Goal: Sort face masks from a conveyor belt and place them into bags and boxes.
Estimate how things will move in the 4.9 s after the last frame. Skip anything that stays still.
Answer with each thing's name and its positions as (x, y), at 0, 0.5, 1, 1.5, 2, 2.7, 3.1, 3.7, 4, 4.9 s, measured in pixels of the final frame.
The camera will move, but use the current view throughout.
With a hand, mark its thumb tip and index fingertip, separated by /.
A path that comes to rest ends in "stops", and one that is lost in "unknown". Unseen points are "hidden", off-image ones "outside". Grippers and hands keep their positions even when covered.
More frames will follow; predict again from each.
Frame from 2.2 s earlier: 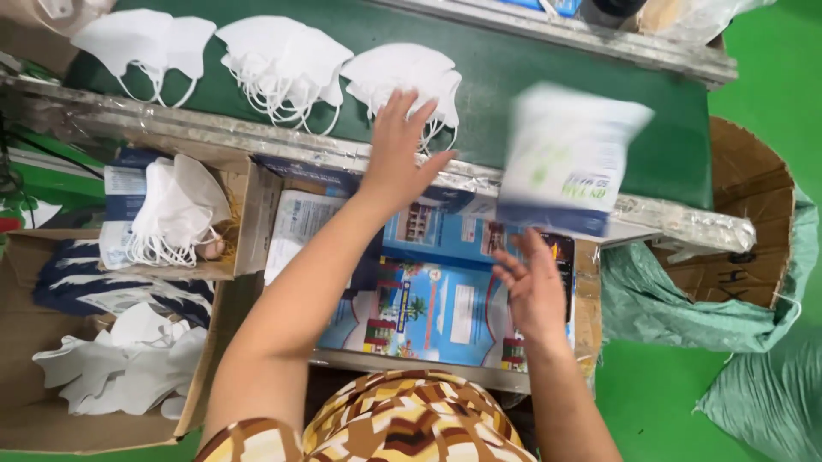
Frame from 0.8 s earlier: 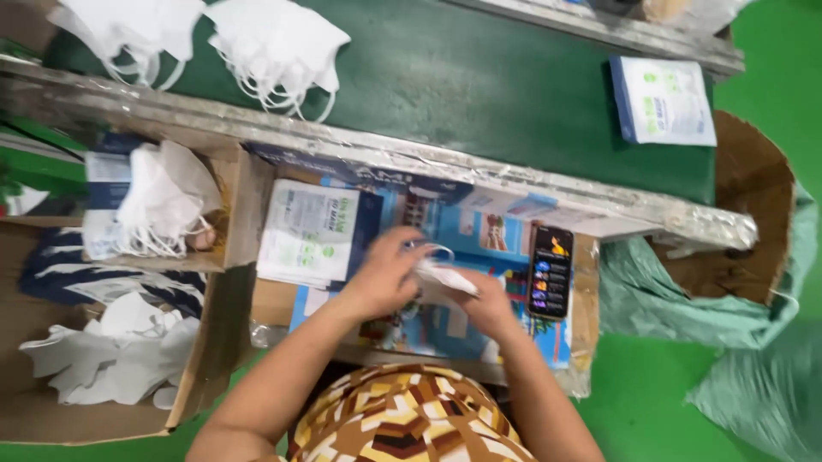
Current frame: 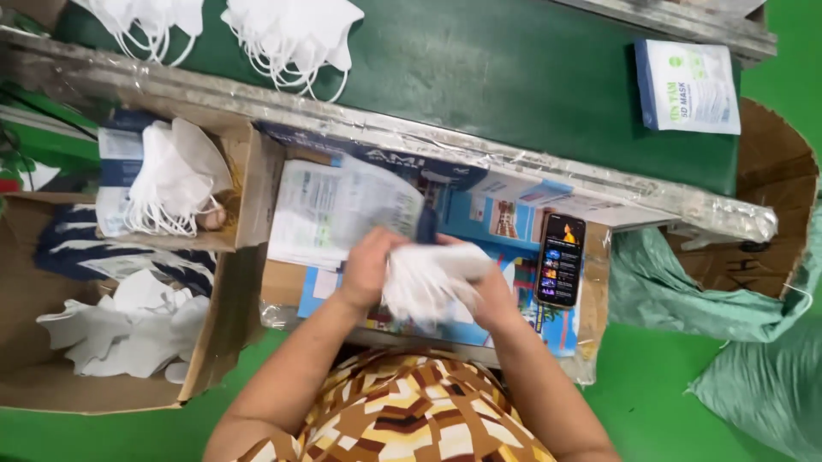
stack of white face masks: (433, 278) (442, 263) hidden hidden hidden hidden hidden hidden hidden hidden
white and navy mask pouch: (375, 205) (412, 289) (419, 297) (423, 304) (480, 217) (743, 102) stops
stack of white face masks: (293, 31) (293, 31) (293, 31) (293, 31) (293, 31) (486, 235) (449, 274) (452, 276) (454, 281) (453, 266)
white and navy mask pouch: (303, 221) (303, 221) (303, 221) (303, 221) (303, 221) (303, 221) (303, 221) (303, 221) (303, 221) (327, 224)
left hand: (406, 253)/(397, 247) (422, 260)/(418, 232) (429, 283)/(424, 271) (432, 281)/(430, 271) (414, 184)/(406, 155) (448, 256)/(459, 221) (421, 294)/(441, 229) (423, 303)/(444, 243) (434, 295)/(455, 252) (368, 220)/(355, 207)
right hand: (440, 284)/(441, 262) (433, 291)/(428, 279) (448, 296)/(449, 265) (441, 280)/(438, 273) (524, 243)/(509, 236) (504, 262)/(506, 228) (428, 300)/(455, 244) (432, 311)/(452, 256) (439, 296)/(439, 274) (468, 284)/(459, 264)

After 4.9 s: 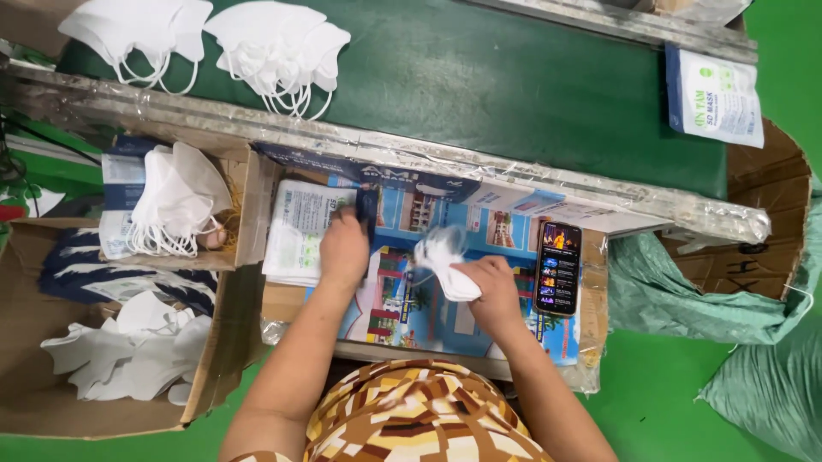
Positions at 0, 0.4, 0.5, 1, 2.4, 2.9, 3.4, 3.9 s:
stack of white face masks: (447, 269) (423, 271) (445, 261) (436, 269) hidden hidden hidden hidden
white and navy mask pouch: (317, 232) (375, 230) (378, 232) (404, 299) (657, 78) stops
stack of white face masks: (277, 46) (277, 46) (277, 46) (277, 46) (425, 127) (443, 279) (463, 288) (438, 261)
left hand: (364, 226)/(351, 213) (408, 272)/(397, 266) (412, 271)/(401, 268) (416, 282)/(410, 262) (401, 172)/(403, 151) (420, 305)/(436, 238) (388, 263)/(395, 233) (367, 235)/(361, 217)
right hand: (465, 287)/(456, 267) (425, 272)/(428, 259) (434, 261)/(438, 252) (437, 297)/(431, 288) (496, 260)/(515, 218) (428, 300)/(451, 249) (470, 295)/(468, 287) (457, 276)/(455, 254)

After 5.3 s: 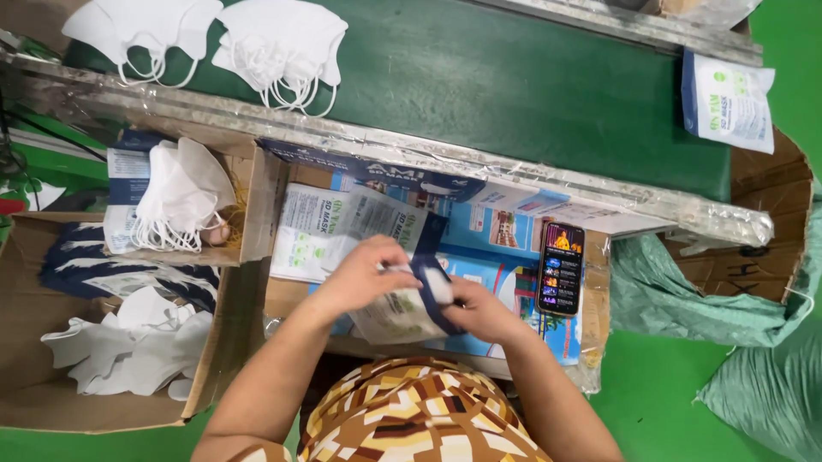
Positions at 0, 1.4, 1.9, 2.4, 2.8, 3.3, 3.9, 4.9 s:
white and navy mask pouch: (402, 305) (642, 176) (706, 85) (706, 85) (706, 85) (706, 85) (706, 85) hidden
stack of white face masks: (280, 46) (280, 46) (280, 46) (280, 46) (264, 22) (422, 236) (412, 255) (412, 259)
white and navy mask pouch: (389, 228) (389, 228) (344, 233) (305, 227) (312, 228) stops
left hand: (417, 284)/(406, 274) (340, 391)/(363, 325) unknown
right hand: (438, 312)/(430, 305) (555, 256)/(541, 240) (383, 280)/(388, 246) (364, 258)/(370, 224) (391, 260)/(393, 240) (435, 247)/(435, 225) (403, 269)/(411, 244) (422, 273)/(418, 255)

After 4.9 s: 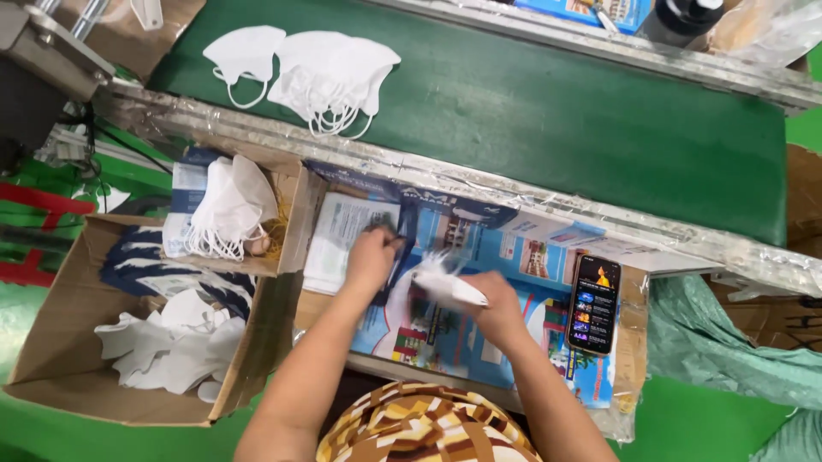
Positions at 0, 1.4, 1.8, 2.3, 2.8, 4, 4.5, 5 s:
white and navy mask pouch: (356, 244) (423, 320) (468, 242) (718, 144) stops
stack of white face masks: (334, 76) (334, 76) (334, 76) (373, 48) (443, 285) (455, 289) (491, 268) (467, 280)
white and navy mask pouch: (345, 255) (345, 255) (345, 255) (345, 255) (345, 255) (345, 255) (350, 250) (411, 249)
left hand: (400, 242)/(391, 242) (435, 291)/(435, 284) (409, 218)/(402, 196) (360, 93)/(364, 77) (429, 308)/(423, 226) (427, 297)/(448, 254) (386, 256)/(380, 246) (422, 278)/(416, 275)
right hand: (458, 300)/(455, 282) (441, 295)/(439, 287) (518, 256)/(508, 264) (505, 292)/(495, 278) (461, 303)/(490, 259) (452, 299)/(454, 276) (493, 281)/(495, 264) (471, 277)/(466, 269)

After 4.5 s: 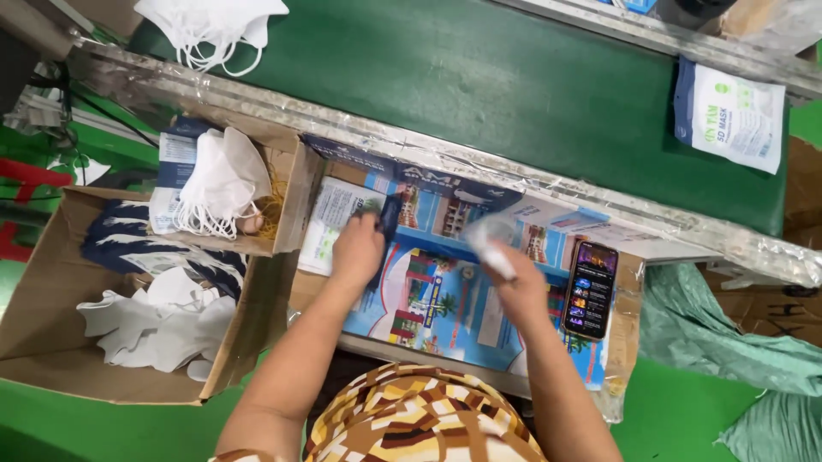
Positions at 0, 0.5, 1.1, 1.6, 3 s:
stack of white face masks: (491, 248) (466, 259) hidden hidden hidden
white and navy mask pouch: (344, 227) (412, 228) (421, 299) (416, 302) (656, 89)
stack of white face masks: (209, 21) (209, 21) (209, 21) (209, 21) (446, 275)
left hand: (381, 233)/(374, 223) (419, 257)/(414, 254) (434, 282)/(422, 267) (436, 276)/(434, 269) (435, 295)/(446, 236)
right hand: (491, 261)/(493, 244) (469, 257)/(463, 248) (450, 299)/(440, 287) (447, 277)/(447, 270) (437, 291)/(458, 244)

